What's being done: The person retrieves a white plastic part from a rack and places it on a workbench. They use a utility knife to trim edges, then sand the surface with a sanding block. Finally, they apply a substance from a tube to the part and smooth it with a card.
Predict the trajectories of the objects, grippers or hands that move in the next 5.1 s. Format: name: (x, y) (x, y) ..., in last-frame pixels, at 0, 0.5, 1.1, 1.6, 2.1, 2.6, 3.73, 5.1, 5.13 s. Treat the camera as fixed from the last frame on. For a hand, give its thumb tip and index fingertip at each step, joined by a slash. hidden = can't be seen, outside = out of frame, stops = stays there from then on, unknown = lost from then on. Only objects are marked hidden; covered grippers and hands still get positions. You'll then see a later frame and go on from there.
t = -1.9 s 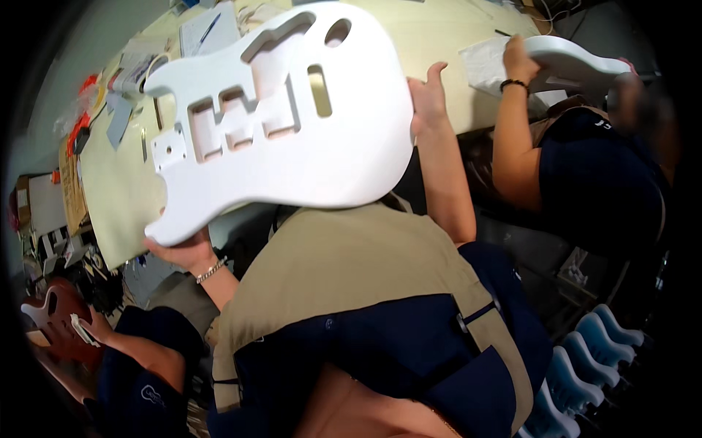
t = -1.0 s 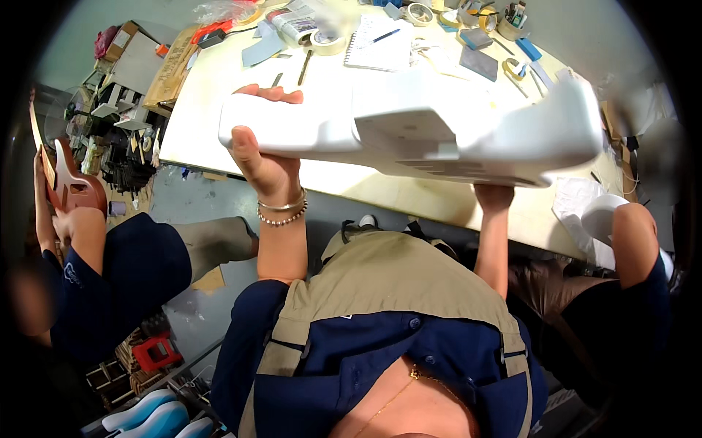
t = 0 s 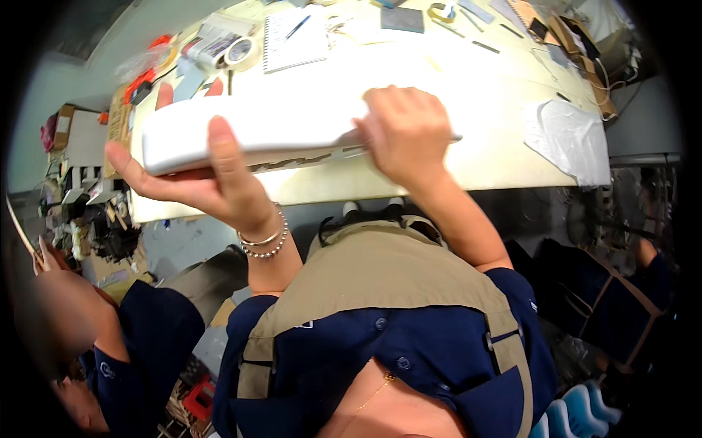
white guitar body: (296, 129) (272, 154) (313, 109) (349, 117) (364, 131) (412, 166) (516, 345) (596, 322) (597, 322)
left hand: (205, 124)/(118, 142) (141, 173)/(142, 161) (187, 188)/(203, 171) (184, 148)/(207, 133) (219, 116)/(228, 106) (243, 108)/(286, 114) (519, 337)/(528, 335) (616, 287)/(613, 288) (614, 287)/(612, 287)
right hand: (360, 111)/(379, 99) (381, 128)/(371, 126) (477, 92)/(435, 81) (502, 102)/(447, 83) (531, 158)/(481, 123) (533, 269)/(514, 220) (495, 330)/(508, 325) (602, 329)/(598, 325) (603, 329)/(599, 325)

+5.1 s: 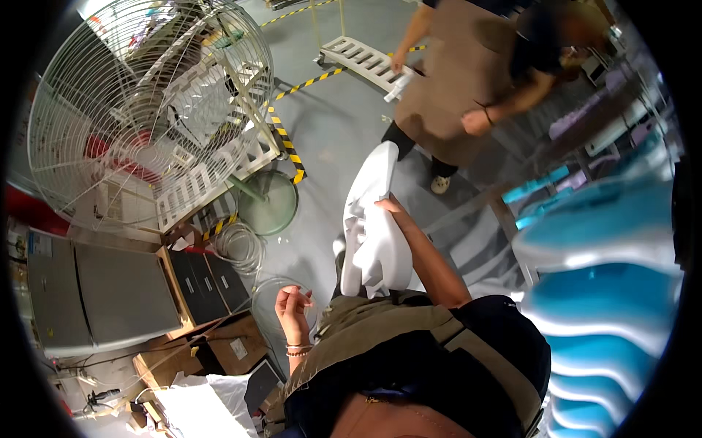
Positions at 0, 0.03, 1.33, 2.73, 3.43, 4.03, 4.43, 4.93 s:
white guitar body: (371, 228) (370, 213) (353, 49) (341, 50) hidden hidden hidden hidden
left hand: (292, 287)/(298, 286) (295, 275)/(299, 275) (319, 93)/(323, 104) (348, 64)/(356, 72) (367, 88)/(369, 96) (382, 156)/(386, 160) (403, 259)/(409, 261) (443, 312)/(458, 299)
right hand: (378, 204)/(374, 191) (375, 192)/(372, 180) (360, 35)/(358, 42) (352, 44)/(354, 51) (304, 95)/(305, 100) (338, 202)/(337, 200) (381, 294)/(382, 291) (468, 355)/(469, 351)

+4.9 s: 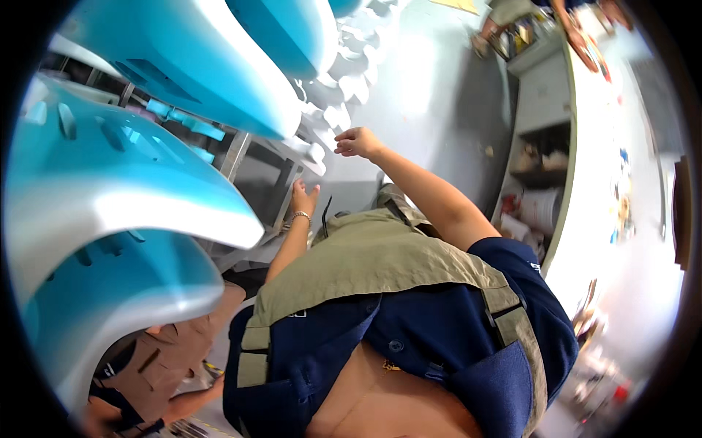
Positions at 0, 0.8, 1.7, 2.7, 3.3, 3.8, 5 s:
white guitar body: (296, 151) (284, 147) (297, 194) (595, 77) (606, 115) (605, 111) (606, 120)
left hand: (319, 185)/(298, 177) (323, 143)/(306, 143) (327, 202)/(310, 200) (597, 64)/(597, 46) (591, 52)/(594, 55) (590, 53)/(591, 64) (622, 62)/(623, 72)
right hand: (339, 140)/(336, 138) (277, 129)/(276, 129) (304, 141)/(299, 131) (583, 148)/(566, 140) (609, 178)/(598, 161) (619, 170)/(604, 157) (575, 178)/(580, 174)

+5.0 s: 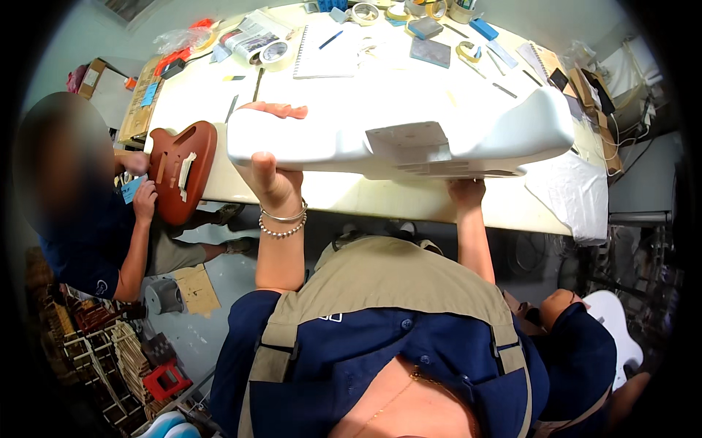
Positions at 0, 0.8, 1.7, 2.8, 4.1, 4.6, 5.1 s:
white guitar body: (411, 140) (428, 136) (326, 162) (405, 131) (439, 127) (459, 115) (497, 153)
left hand: (258, 157)/(262, 102) (285, 140)/(188, 137) (200, 146)/(212, 121) (225, 167)/(244, 156) (282, 159)/(315, 144) (309, 155)/(333, 126) (402, 224)/(363, 129)
right hand: (478, 167)/(468, 154) (575, 159)/(519, 99) (420, 160)/(403, 157) (541, 150)/(493, 116) (558, 193)/(528, 152) (554, 177)/(525, 142) (511, 159)/(498, 138)

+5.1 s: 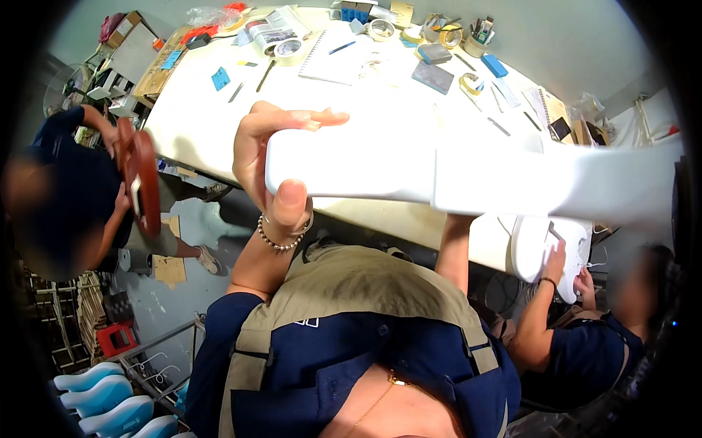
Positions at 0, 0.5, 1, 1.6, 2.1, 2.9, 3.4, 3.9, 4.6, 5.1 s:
white guitar body: (461, 175) (449, 201) (325, 97) (357, 160) stops
utility knife blade with yellow grip: (441, 119) (441, 119) (441, 119) (443, 118) (361, 59) (328, 74) (328, 76) (327, 77) (347, 67) (357, 56)
left hand: (294, 185)/(303, 114) (253, 162)/(270, 104) (260, 62)/(245, 40) (320, 53)/(297, 30) (313, 63)/(271, 39) (331, 88)/(279, 40) (331, 88)/(279, 41) (329, 88)/(279, 42) (327, 86)/(278, 42) (318, 66)/(280, 39)
right hand: (488, 192)/(480, 170) (466, 194)/(456, 180) (397, 174)/(392, 169) (438, 122)/(448, 126) (366, 53)/(366, 59) (336, 65)/(346, 68) (335, 64)/(349, 71) (333, 65)/(348, 71) (351, 56)/(364, 65) (360, 45)/(372, 59)

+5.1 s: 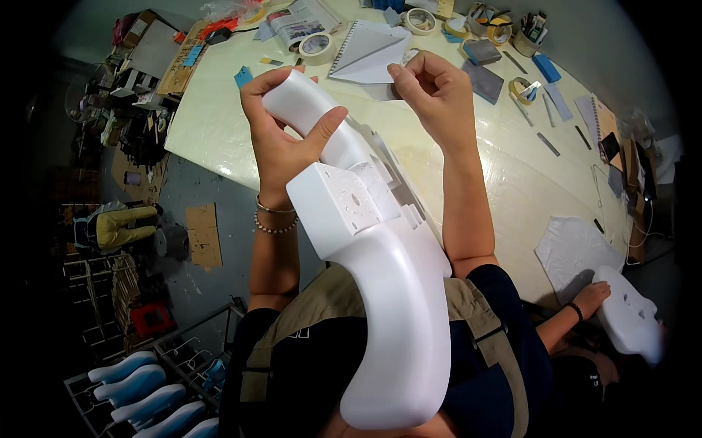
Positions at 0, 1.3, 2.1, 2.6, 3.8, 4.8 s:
utility knife blade with yellow grip: (386, 92) (344, 119) (384, 81) (346, 122) hidden (345, 116)
left hand: (335, 106)/(284, 71) (346, 134)/(282, 74) (334, 105)/(279, 71) (353, 145)/(285, 69) unknown
right hand: (390, 70)/(406, 87) (353, 95)/(371, 105) (391, 59)/(405, 79) (360, 93)/(379, 102) unknown

